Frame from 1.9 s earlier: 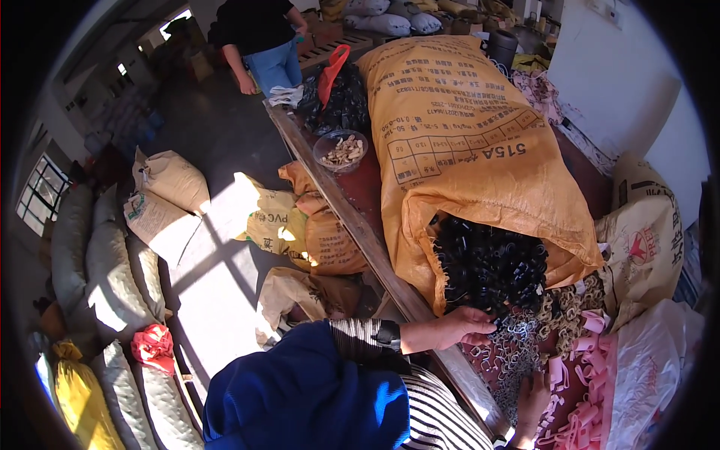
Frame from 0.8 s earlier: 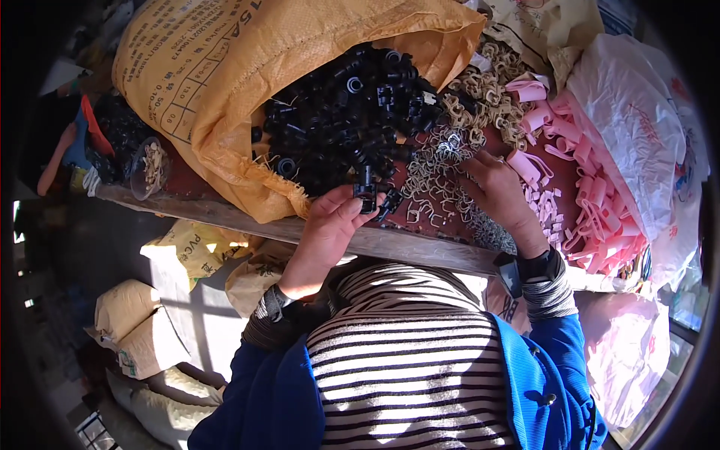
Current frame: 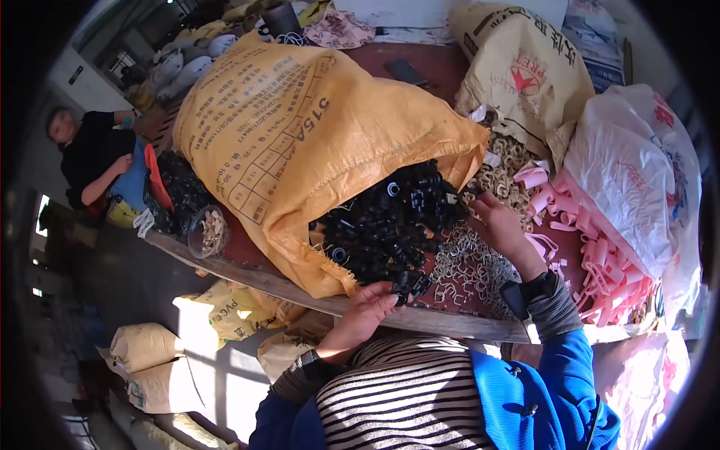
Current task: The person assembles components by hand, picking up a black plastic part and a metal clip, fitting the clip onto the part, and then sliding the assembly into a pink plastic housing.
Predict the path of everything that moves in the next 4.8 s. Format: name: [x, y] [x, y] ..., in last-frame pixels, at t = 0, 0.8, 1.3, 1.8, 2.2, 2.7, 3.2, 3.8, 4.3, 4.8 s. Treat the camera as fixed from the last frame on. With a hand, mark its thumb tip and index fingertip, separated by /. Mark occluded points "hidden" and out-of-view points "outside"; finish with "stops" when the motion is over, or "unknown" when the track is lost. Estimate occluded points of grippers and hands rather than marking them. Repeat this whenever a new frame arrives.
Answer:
black plastic part: [402, 290] [420, 286] [466, 254] [470, 253] [470, 254] [458, 259] [451, 261] [441, 263] stops
left hand: [391, 296]/[400, 285] [411, 288]/[420, 281] [463, 263]/[467, 261] [463, 261]/[468, 261] [462, 261]/[468, 262] [451, 267]/[457, 264] unknown
right hand: [474, 223]/[471, 206] [459, 220]/[452, 201] [492, 250]/[492, 237] [496, 260]/[498, 252] [496, 268]/[496, 258] [531, 266]/[534, 263] [514, 259]/[514, 254] [540, 280]/[542, 271] [528, 273]/[528, 263] [475, 275]/[472, 265]

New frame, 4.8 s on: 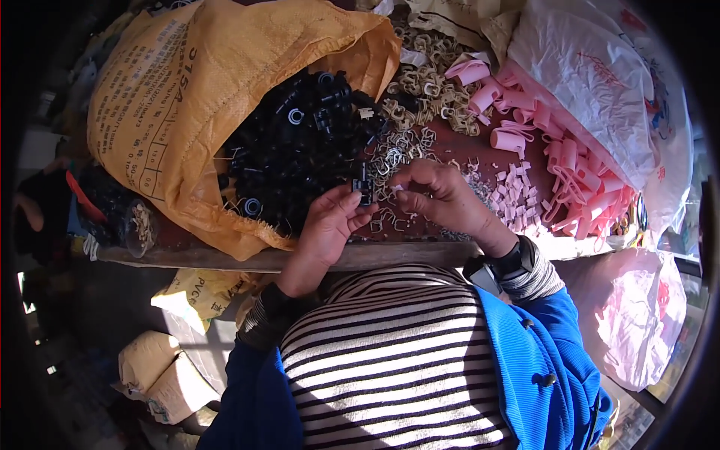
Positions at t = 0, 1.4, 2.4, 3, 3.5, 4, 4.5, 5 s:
black plastic part: [362, 186] [367, 182] [388, 173] [386, 178] [385, 182] [377, 179] [372, 176] [385, 176]
beige plastic clip: hidden hidden [398, 183] [397, 183] [395, 193] [387, 186] [377, 183] [388, 187]
left hand: [353, 195]/[363, 188] [355, 190]/[368, 178] [383, 186]/[391, 181] [384, 190]/[393, 190] [388, 192]/[398, 194] [382, 185]/[391, 187] [371, 180]/[380, 178] [382, 191]/[390, 182]
right hand: [408, 195]/[402, 183] [392, 175]/[386, 168] [404, 178]/[407, 177] [396, 188]/[401, 173] [415, 191]/[419, 169] [528, 192]/[534, 171] [528, 178]/[532, 165] [406, 184]/[404, 171]

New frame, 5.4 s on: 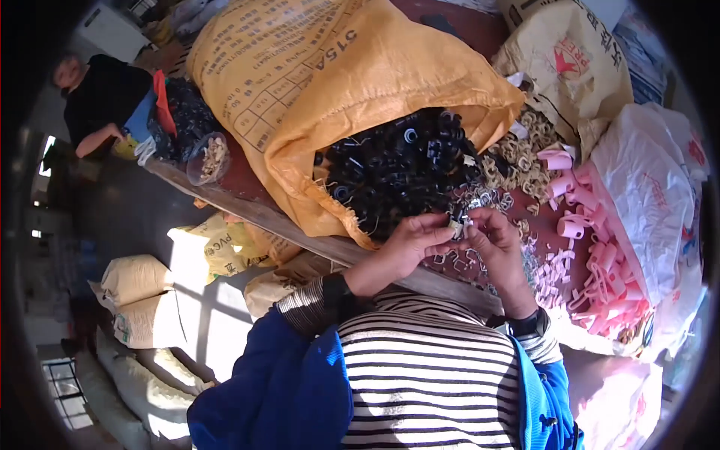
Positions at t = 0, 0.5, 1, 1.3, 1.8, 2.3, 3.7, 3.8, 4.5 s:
black plastic part: [457, 218] [456, 226] [454, 230] [457, 230] [460, 231] [465, 224] [476, 241] [472, 239] [462, 228]
small pink plastic piece: [467, 224] [467, 231] [455, 233] [461, 238] [452, 235] [459, 230] [462, 240] [458, 238] [448, 229]
pink plastic housing: [570, 227] [570, 227] [570, 227] [570, 227] [570, 227] [582, 244] [507, 246] [506, 243] [488, 256]
left hand: [448, 228]/[456, 219] [447, 230]/[456, 223] [440, 234]/[450, 230] [447, 234]/[458, 235] [449, 228]/[457, 237] [455, 225]/[463, 228] [465, 257]/[472, 252] [461, 250]/[468, 245] [443, 221]/[450, 218]
right hand: [472, 228]/[468, 217] [473, 235]/[470, 222] [457, 243]/[463, 231] [460, 251]/[467, 235] [574, 246]/[578, 229] [587, 240]/[595, 226] [507, 246]/[512, 227] [507, 241]/[511, 220] [501, 229]/[478, 234]

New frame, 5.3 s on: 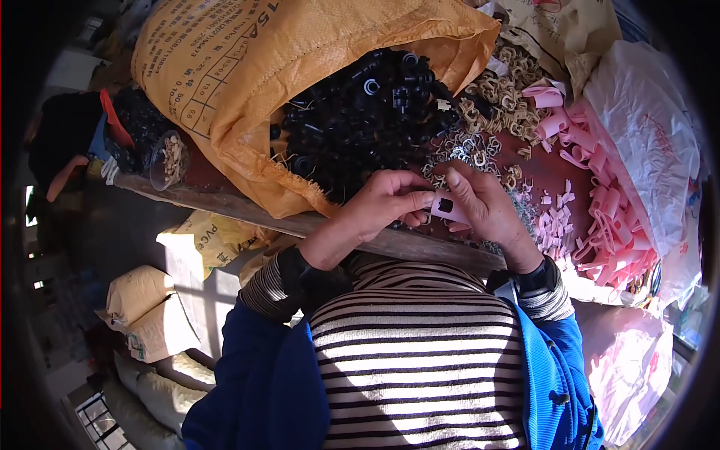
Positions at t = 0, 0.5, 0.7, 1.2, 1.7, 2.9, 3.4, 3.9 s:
left hand: [431, 195]/[436, 192] [444, 189]/[453, 180] [457, 188]/[466, 174] [463, 192]/[472, 176] [381, 184]/[383, 155] [415, 206]/[417, 196] [411, 181]/[424, 169] [430, 184]/[434, 176]
right hand: [451, 174]/[440, 182] [447, 244]/[427, 186] [456, 222]/[446, 169] [456, 210]/[460, 183] unknown

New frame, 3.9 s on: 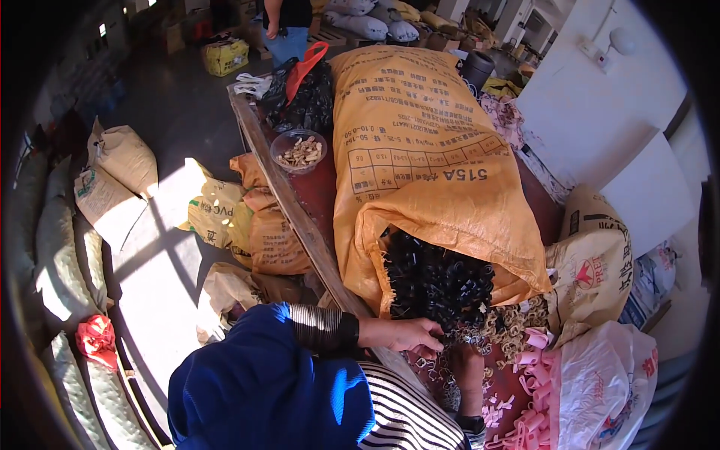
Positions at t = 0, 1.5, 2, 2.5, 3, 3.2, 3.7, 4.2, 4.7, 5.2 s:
black plastic part: [442, 337] [448, 332] [447, 332] [445, 327] [439, 333] [440, 333] [443, 339] [453, 357] [450, 358] [452, 351]
left hand: [444, 344]/[445, 342] [455, 342]/[451, 346] [454, 341]/[450, 345] [452, 336]/[446, 345] [447, 345]/[446, 342] [447, 347]/[445, 346] [450, 354]/[449, 350] [448, 369]/[460, 352] [446, 371]/[453, 361] [452, 362]/[454, 353]
right hand: [457, 351]/[458, 351] [456, 353]/[461, 355] [463, 354]/[468, 354] [465, 361]/[471, 360] [469, 369]/[473, 368] [466, 373]/[470, 373] [472, 371]/[474, 372] [455, 366]/[458, 356] [453, 368]/[454, 358] [459, 363]/[453, 361]

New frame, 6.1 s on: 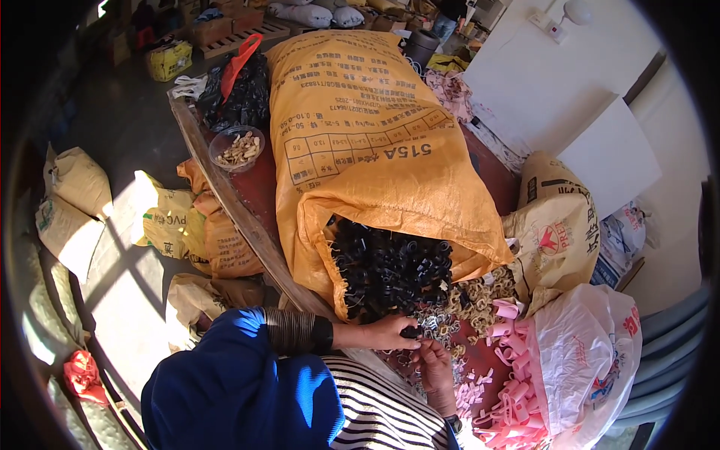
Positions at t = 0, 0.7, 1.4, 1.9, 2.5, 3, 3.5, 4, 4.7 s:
metal clip: hidden hidden [419, 353] hidden hidden hidden [409, 331] stops
left hand: [416, 344]/[418, 333] [413, 336]/[418, 341] [408, 340]/[413, 345] [395, 315]/[400, 314] [399, 321]/[403, 318] [399, 325]/[404, 322] [401, 322]/[406, 316] [399, 315]/[403, 315] [399, 325]/[405, 326]
right hand: [425, 345]/[421, 346] [416, 351]/[416, 347] [408, 349]/[411, 344] [398, 342]/[402, 335] [416, 332]/[418, 333] [403, 342]/[409, 340] [409, 335]/[410, 335] [419, 334]/[417, 337] [419, 339]/[417, 340]

